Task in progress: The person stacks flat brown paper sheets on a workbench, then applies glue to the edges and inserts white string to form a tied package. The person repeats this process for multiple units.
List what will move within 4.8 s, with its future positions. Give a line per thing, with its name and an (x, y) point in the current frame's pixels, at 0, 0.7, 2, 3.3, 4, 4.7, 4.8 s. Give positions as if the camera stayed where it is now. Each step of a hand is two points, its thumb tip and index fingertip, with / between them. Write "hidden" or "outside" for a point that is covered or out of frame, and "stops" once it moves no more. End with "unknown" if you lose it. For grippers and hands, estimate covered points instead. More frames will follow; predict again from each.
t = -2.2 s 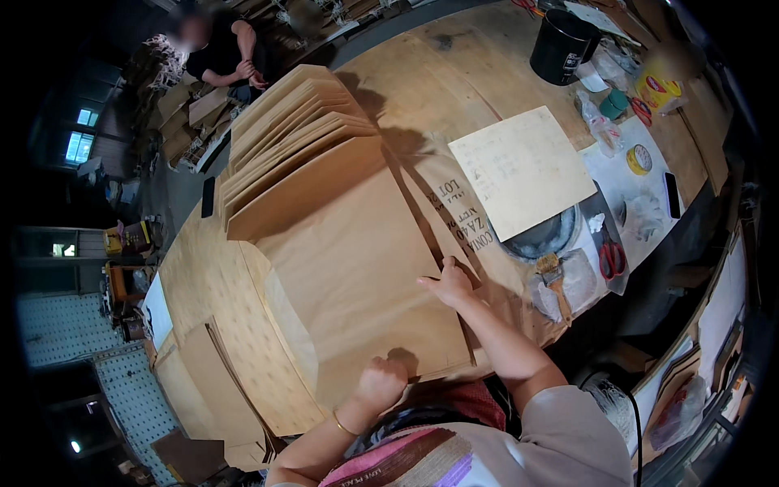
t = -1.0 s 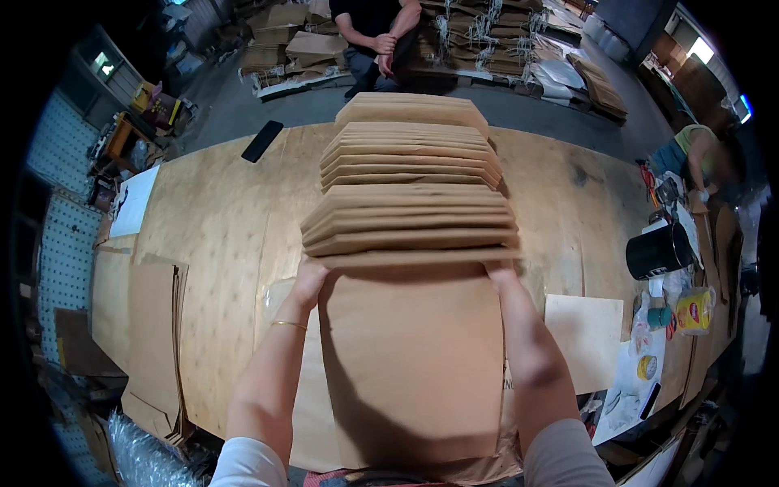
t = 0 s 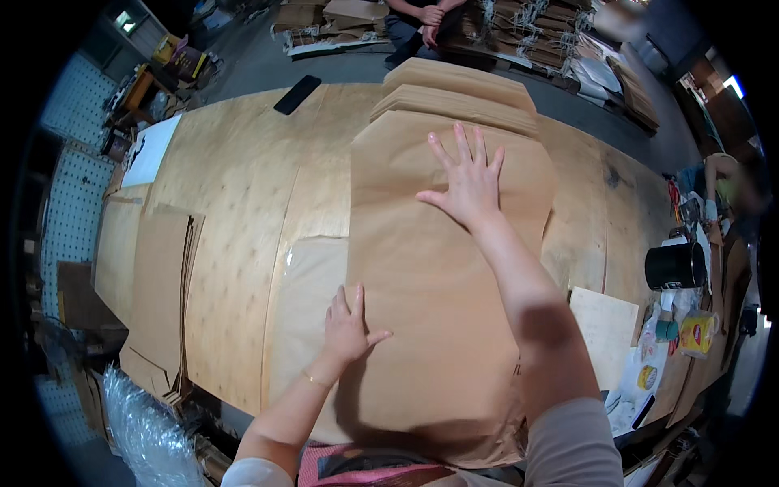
stack of brown paper bags: (438, 286) (365, 324) stops
stack of brown paper bags: (158, 298) (158, 298) (158, 306) (191, 319) (257, 325) (238, 337) (234, 339)
left hand: (389, 333)/(359, 284) (306, 419)/(297, 402) (133, 379)/(126, 370) (148, 329)/(152, 332) (236, 364)/(244, 366) (131, 355)/(126, 351) (131, 362)/(125, 355)
right hand: (426, 194)/(432, 136) (457, 361)/(462, 342) (204, 361)/(210, 359) (179, 373)/(188, 363) (187, 438)/(171, 408) (236, 435)/(229, 431) (237, 447)/(232, 446)

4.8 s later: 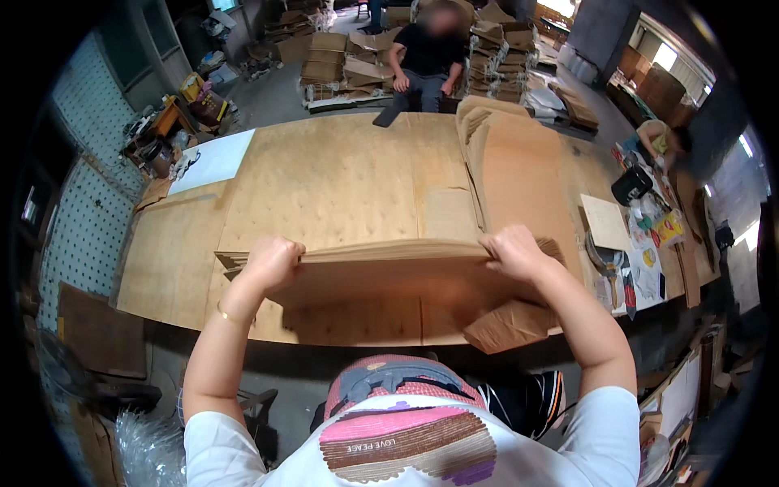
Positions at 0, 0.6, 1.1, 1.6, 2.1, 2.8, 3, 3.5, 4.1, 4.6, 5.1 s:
stack of brown paper bags: (389, 268) (373, 292) (363, 295) (389, 283) (388, 276) (396, 301) (403, 319) (484, 321) (535, 121) (513, 233) (512, 246)
left hand: (296, 272)/(293, 261) (275, 298)/(269, 282) (268, 309)/(256, 277) (300, 314)/(287, 280) (275, 291)/(284, 284) (258, 326)/(253, 313) (242, 335)/(237, 319) (251, 332)/(230, 301) (595, 194)/(599, 176) (551, 309)/(549, 305) (545, 313)/(544, 311)
right hand: (490, 263)/(495, 251) (483, 282)/(475, 249) (472, 282)/(461, 248) (501, 271)/(497, 238) (502, 269)/(502, 247) (492, 280)/(492, 271) (513, 310)/(514, 301) (609, 327)/(615, 311) (589, 92)/(588, 91) (553, 198)/(546, 194) (554, 278)/(557, 271)

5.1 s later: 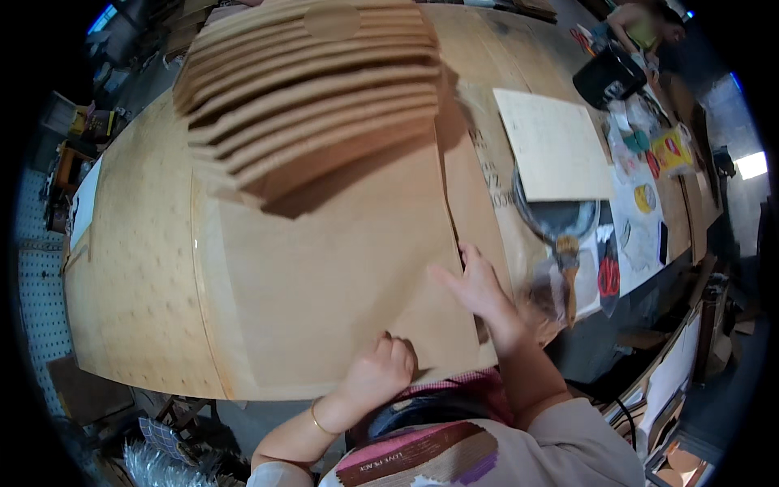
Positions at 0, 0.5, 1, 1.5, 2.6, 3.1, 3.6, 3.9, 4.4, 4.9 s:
stack of brown paper bags: (335, 225) (332, 172) (322, 185) (337, 194) (364, 207) (368, 201) (369, 181) stops
single brown paper bag: hidden hidden hidden hidden hidden hidden (379, 289) (378, 285) (354, 241) (339, 219)
left hand: (397, 359)/(394, 357) (434, 373)/(441, 355) (395, 333)/(382, 304) unknown
right hand: (437, 270)/(455, 246) (432, 255)/(429, 249) (430, 247)/(420, 249) (434, 255)/(431, 256) (462, 287)/(457, 284) (461, 284)/(458, 280) (471, 309)/(481, 281) (392, 228)/(379, 191) (301, 109)/(274, 61) (291, 113)/(276, 64)

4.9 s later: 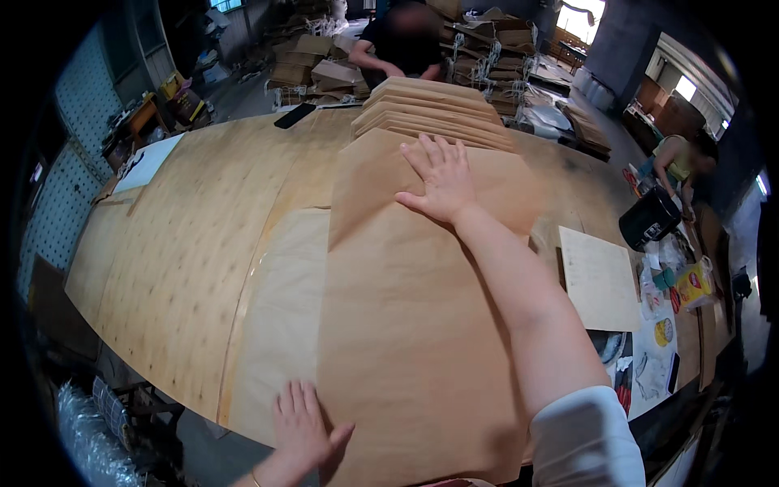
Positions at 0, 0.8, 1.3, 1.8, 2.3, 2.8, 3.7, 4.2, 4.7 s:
stack of brown paper bags: (420, 286) (420, 286) (420, 286) (435, 295) (471, 342) stops
single brown paper bag: (420, 304) (435, 289) (434, 315) (440, 329) (432, 384) (482, 370) stops
left hand: (348, 417)/(316, 378) (411, 180)/(404, 144) (381, 243)/(369, 198) (335, 380)/(331, 358) (364, 468)/(370, 433) outside outside outside outside
right hand: (405, 196)/(408, 148) (482, 199)/(500, 164) (501, 290)/(521, 249) (510, 397)/(523, 369) (477, 470)/(479, 437) (520, 482)/(528, 478) outside outside outside

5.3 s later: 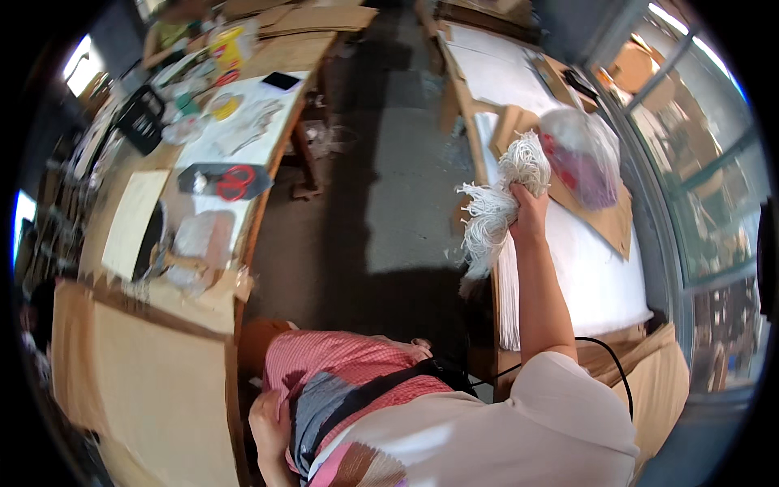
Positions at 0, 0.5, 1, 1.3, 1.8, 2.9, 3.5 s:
bundle of white strings: (502, 201) (290, 234) (174, 440) (196, 417) (253, 406) (321, 376) (322, 374)
left hand: (286, 403)/(279, 392) (192, 344)/(216, 295) outside/(232, 470) outside/(272, 466) outside (291, 455)/(279, 454) (295, 450)/(292, 451)
right hand: (515, 186)/(523, 166) (153, 294)/(155, 183) unknown

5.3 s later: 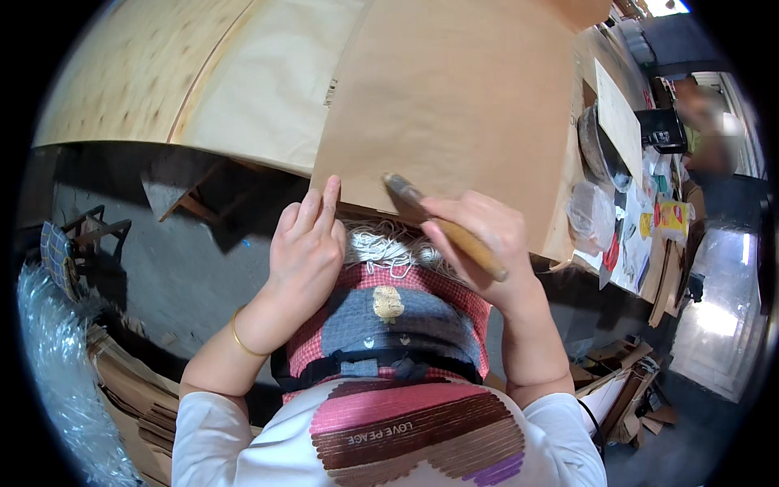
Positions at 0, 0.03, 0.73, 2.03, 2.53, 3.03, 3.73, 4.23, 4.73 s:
single brown paper bag: (450, 91) (450, 91) (450, 91) (450, 91) (450, 91) (450, 91) (450, 91) (447, 108) (444, 103)
wooden-handled glue brush: (441, 223) (447, 225) (550, 239) (614, 252) stops
single white string: hidden hidden hidden (433, 393) (484, 233) (425, 196) (446, 204) (443, 208) (434, 203)
left hand: (331, 235)/(323, 231) (332, 235)/(324, 231) (322, 231)/(318, 231) (419, 390)/(380, 394) (200, 170)/(227, 130) (239, 145)/(242, 132) (328, 198)/(343, 181) (326, 208)/(356, 183) (343, 220)/(357, 178)
right hand: (430, 229)/(433, 208) (435, 228)/(439, 208) (540, 230)/(539, 235) (405, 328)/(393, 304) (572, 266)/(569, 258) (521, 230)/(522, 227) (525, 236)/(535, 235) (519, 239)/(535, 235) (516, 219)/(516, 223)

